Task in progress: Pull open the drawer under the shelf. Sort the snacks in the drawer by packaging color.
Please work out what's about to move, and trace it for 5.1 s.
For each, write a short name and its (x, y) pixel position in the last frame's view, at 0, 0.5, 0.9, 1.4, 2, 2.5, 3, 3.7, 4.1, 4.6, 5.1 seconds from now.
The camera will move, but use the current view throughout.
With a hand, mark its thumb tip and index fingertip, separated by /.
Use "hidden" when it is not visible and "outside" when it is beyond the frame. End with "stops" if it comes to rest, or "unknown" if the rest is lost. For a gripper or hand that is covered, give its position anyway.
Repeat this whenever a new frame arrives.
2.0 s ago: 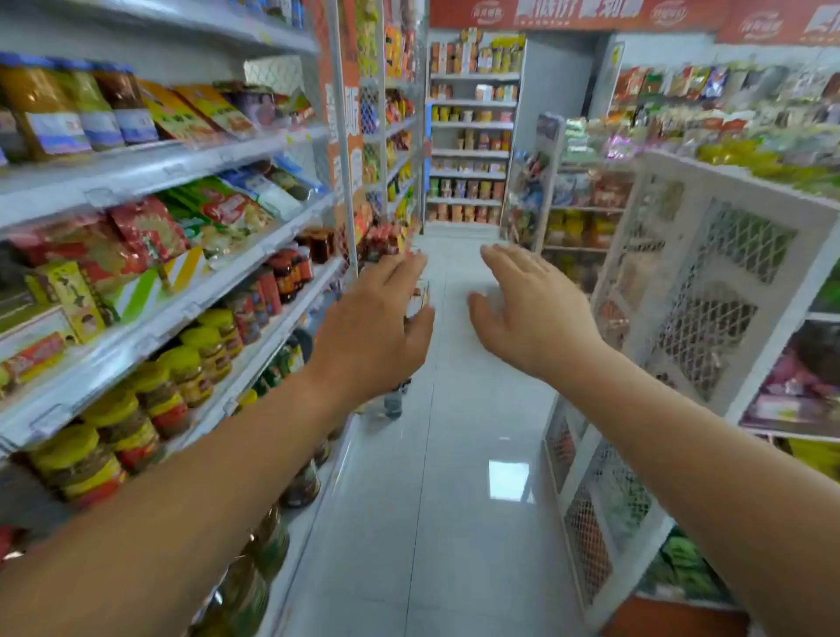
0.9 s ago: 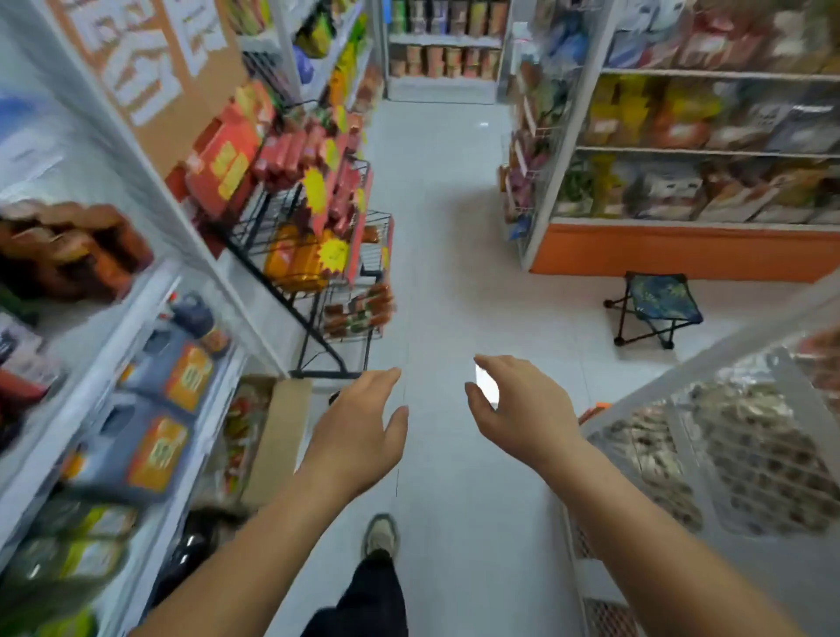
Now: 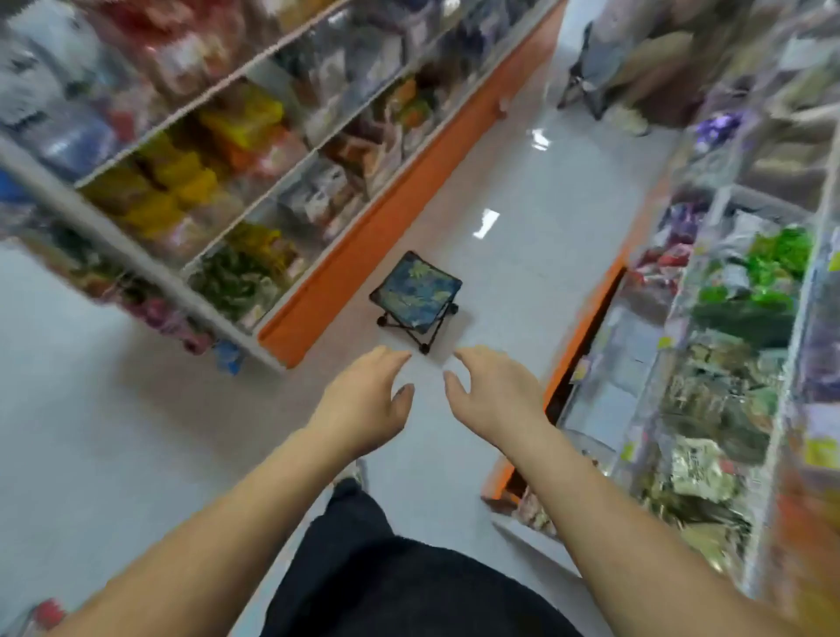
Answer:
orange drawer: (564, 381) (564, 381) (564, 381) (564, 381) (567, 366) (561, 366) (545, 353) (515, 371) stops
pile of purple snack packets: hidden hidden hidden hidden hidden (533, 310) (533, 310) (533, 310) (533, 310) (521, 328) (520, 326)
left hand: (411, 382)/(405, 345) (527, 269)/(548, 255) (604, 277)/(630, 277) (619, 280)/(632, 292) (570, 350)/(576, 359) (561, 336)/(555, 337) (543, 313)/(536, 318) (549, 349)/(539, 345) (533, 370)/(533, 378) (524, 363)/(528, 371) (527, 357)/(531, 359)
right hand: (449, 370)/(456, 354) (565, 281)/(576, 285) (632, 303)/(632, 314) (640, 294)/(631, 315) (566, 354)/(559, 371) (558, 345)/(543, 357) (542, 318)/(519, 335) (551, 363)/(533, 379) (530, 420)/(526, 441) (515, 407)/(504, 438) (533, 368)/(532, 392)

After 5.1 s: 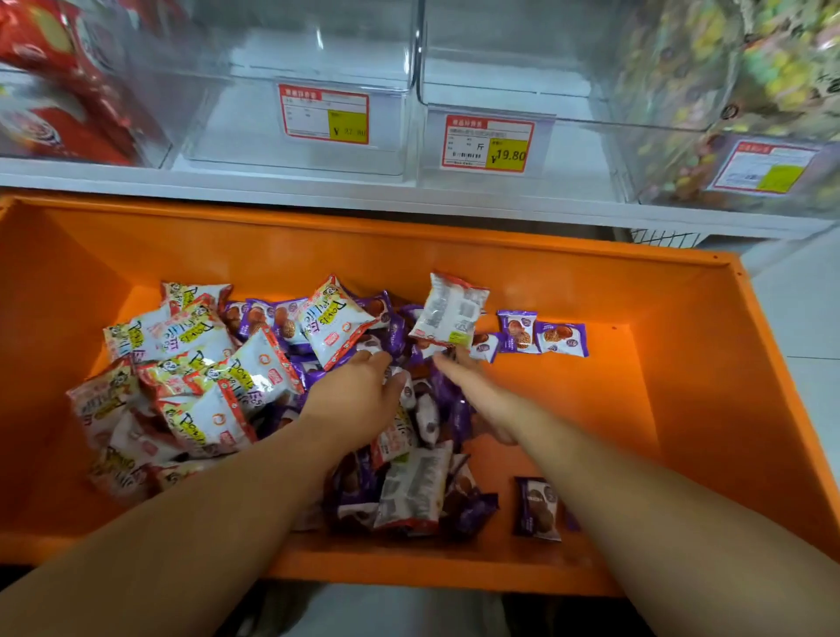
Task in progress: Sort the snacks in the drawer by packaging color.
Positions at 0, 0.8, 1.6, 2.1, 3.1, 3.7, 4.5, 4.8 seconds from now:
white snack packet with barcode: (450, 311) (443, 310) (443, 310) (443, 310) (443, 310) (336, 303) (211, 298) (240, 312)
white and red snack packet: (333, 320) (333, 320) (333, 320) (333, 320) (333, 320) (333, 320) (138, 347) (132, 350)
white and red snack packet: (257, 370) (257, 370) (257, 370) (257, 370) (257, 370) (257, 370) (88, 391) (81, 411)
pile of purple snack packets: (400, 401) (397, 395) (393, 366) (372, 393) (322, 390) (286, 373) stops
left hand: (402, 374)/(387, 369) (441, 433)/(430, 392) (461, 394)/(458, 327) (382, 395)/(374, 331) (371, 481)/(391, 385) (274, 354)/(268, 299) (165, 350)/(135, 315) (152, 404)/(175, 327)
right hand: (426, 347)/(453, 341) (454, 382)/(471, 416) (502, 317)/(523, 311) (394, 344)/(404, 344) (383, 389)/(404, 421) (317, 319)/(342, 339) (179, 327)/(194, 265) (217, 302)/(213, 282)

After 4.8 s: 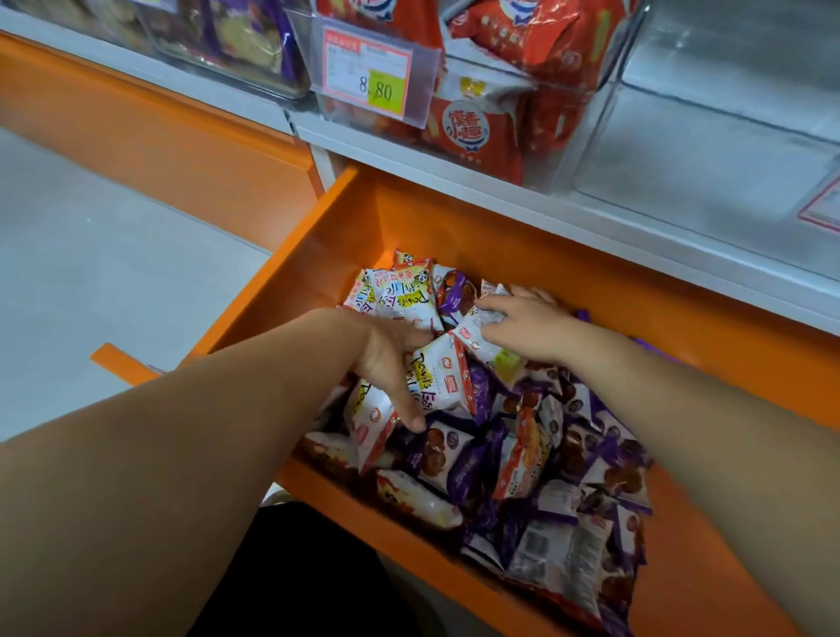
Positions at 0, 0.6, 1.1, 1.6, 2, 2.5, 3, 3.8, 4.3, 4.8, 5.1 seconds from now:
white snack packet with barcode: (488, 339) (510, 370) (825, 495) outside outside outside outside outside hidden hidden hidden
white snack packet with barcode: (562, 554) (562, 554) (562, 554) (562, 554) (562, 554) (529, 551) (546, 540) (684, 537) (785, 534) (785, 534) hidden
white and red snack packet: (522, 453) (522, 453) (522, 453) (522, 453) (526, 450) (531, 447) (512, 446) (731, 515) (699, 510) (699, 510) hidden
white and red snack packet: (440, 374) (452, 355) outside outside (779, 491) (837, 547) (837, 547) hidden hidden hidden hidden
white and red snack packet: (371, 414) (393, 404) (702, 565) outside stops
white and red snack packet: (419, 500) (419, 500) (419, 500) (419, 500) (419, 500) (419, 500) (419, 500) (419, 500) (419, 500) (413, 492) (438, 368)
white and red snack packet: (335, 450) (335, 450) (335, 450) (335, 450) (335, 450) (335, 450) (335, 450) (335, 450) (335, 450) (362, 461) (352, 369)
left hand: (421, 426)/(432, 335) (449, 378)/(440, 308) (794, 524)/(738, 466) outside/(831, 485) (698, 548)/(676, 457) (569, 518)/(550, 420) (536, 451)/(512, 415) (728, 502)/(706, 471) (424, 403)/(427, 394) (354, 453)/(362, 424) (348, 355)/(350, 333)
right hand: (480, 326)/(473, 298) (494, 366)/(513, 319) (796, 495)/(827, 426) outside (721, 557)/(703, 473) (562, 584)/(565, 524) (588, 609)/(561, 502) (819, 465)/(809, 456) (405, 473)/(428, 482) (434, 483)/(417, 454) (445, 353)/(449, 317)

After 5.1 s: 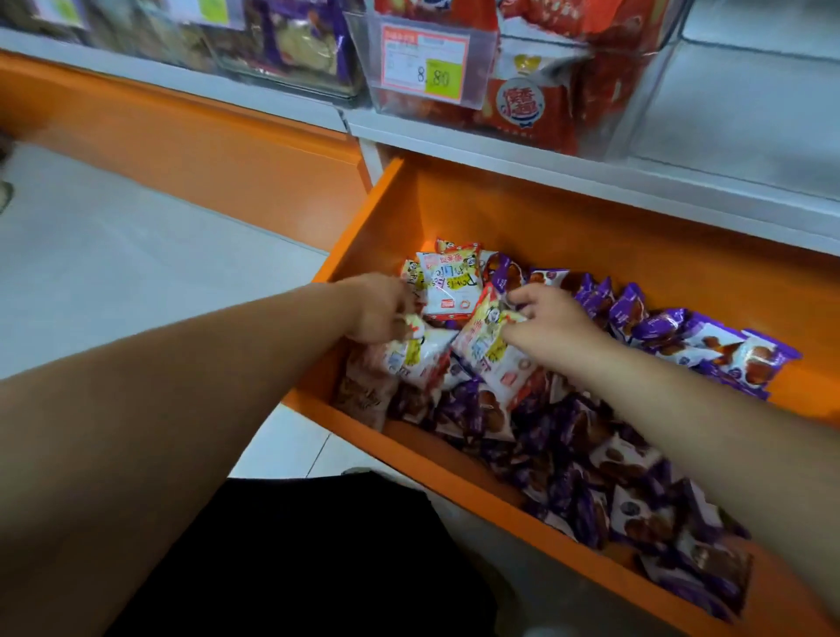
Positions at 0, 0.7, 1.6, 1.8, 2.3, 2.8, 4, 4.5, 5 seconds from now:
white and red snack packet: (495, 345) (441, 304) (574, 327) (706, 341) outside outside hidden hidden hidden
white and red snack packet: (413, 351) (425, 366) (476, 357) (571, 369) outside outside hidden hidden hidden
left hand: (409, 337)/(407, 318) (430, 363)/(386, 280) (509, 342)/(487, 267) (593, 353)/(576, 259) outside outside (469, 294)/(458, 277) (446, 288)/(458, 261) (472, 303)/(477, 247)
right hand: (503, 329)/(503, 295) (437, 285)/(444, 268) (572, 313)/(583, 266) (696, 331)/(705, 276) outside outside (523, 302)/(522, 292) (522, 293)/(518, 282) (539, 304)/(531, 291)

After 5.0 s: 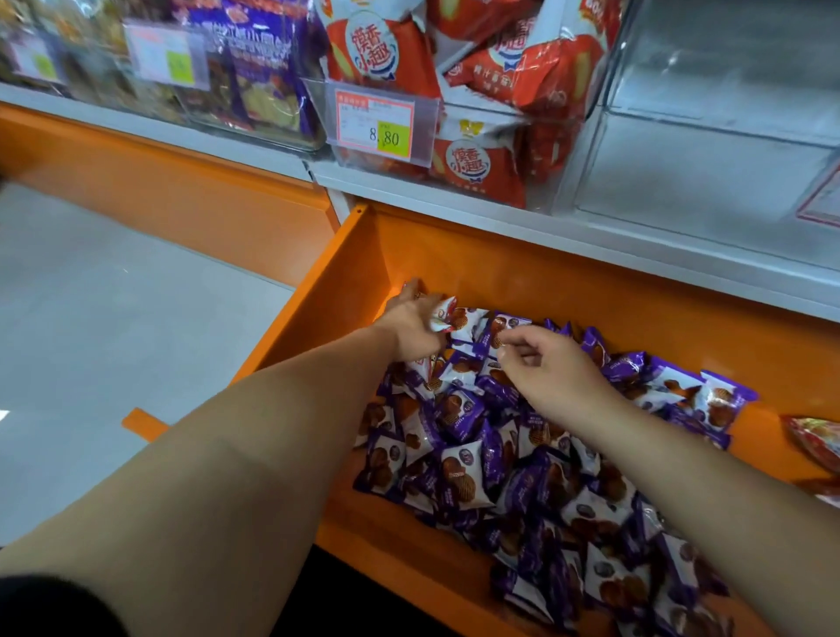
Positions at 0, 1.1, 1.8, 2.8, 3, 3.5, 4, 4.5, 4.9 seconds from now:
white and red snack packet: (442, 315) (571, 396) (783, 511) stops
pile of purple snack packets: (538, 466) (538, 466) (538, 466) (525, 459) (526, 458) (548, 442) (526, 441) (521, 442) (489, 428)
left hand: (440, 345)/(446, 289) (615, 370)/(590, 368) outside/(816, 480) (468, 398)/(480, 346) (514, 427)/(547, 382) (655, 595)/(692, 529) (508, 534)/(594, 470) (528, 394)/(506, 336) (479, 409)/(428, 340)
right hand: (500, 348)/(494, 334) (627, 415)/(610, 334) outside (572, 429)/(558, 395) (649, 457)/(645, 418) (708, 565)/(713, 574) (606, 574)/(567, 526) (582, 427)/(577, 390) (480, 418)/(484, 371)

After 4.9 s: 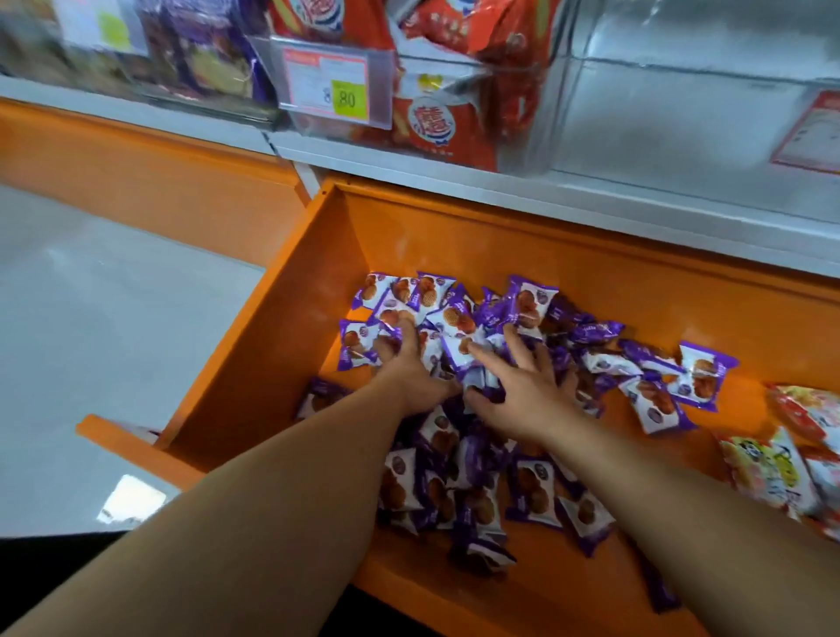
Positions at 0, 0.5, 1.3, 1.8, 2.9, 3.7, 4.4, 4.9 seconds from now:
white and red snack packet: (770, 473) (770, 473) (770, 473) hidden (808, 492) (782, 463) outside outside
pile of purple snack packets: (472, 401) (493, 412) (488, 416) (478, 402) (492, 373) stops
left hand: (464, 382)/(410, 316) (506, 389)/(527, 340) (531, 426)/(554, 375) (658, 446)/(659, 392) (830, 493)/(810, 444) (829, 486)/(774, 425) outside/(839, 461) outside
right hand: (464, 391)/(467, 344) (588, 360)/(620, 333) (609, 385)/(615, 350) (704, 446)/(706, 404) outside outside outside outside

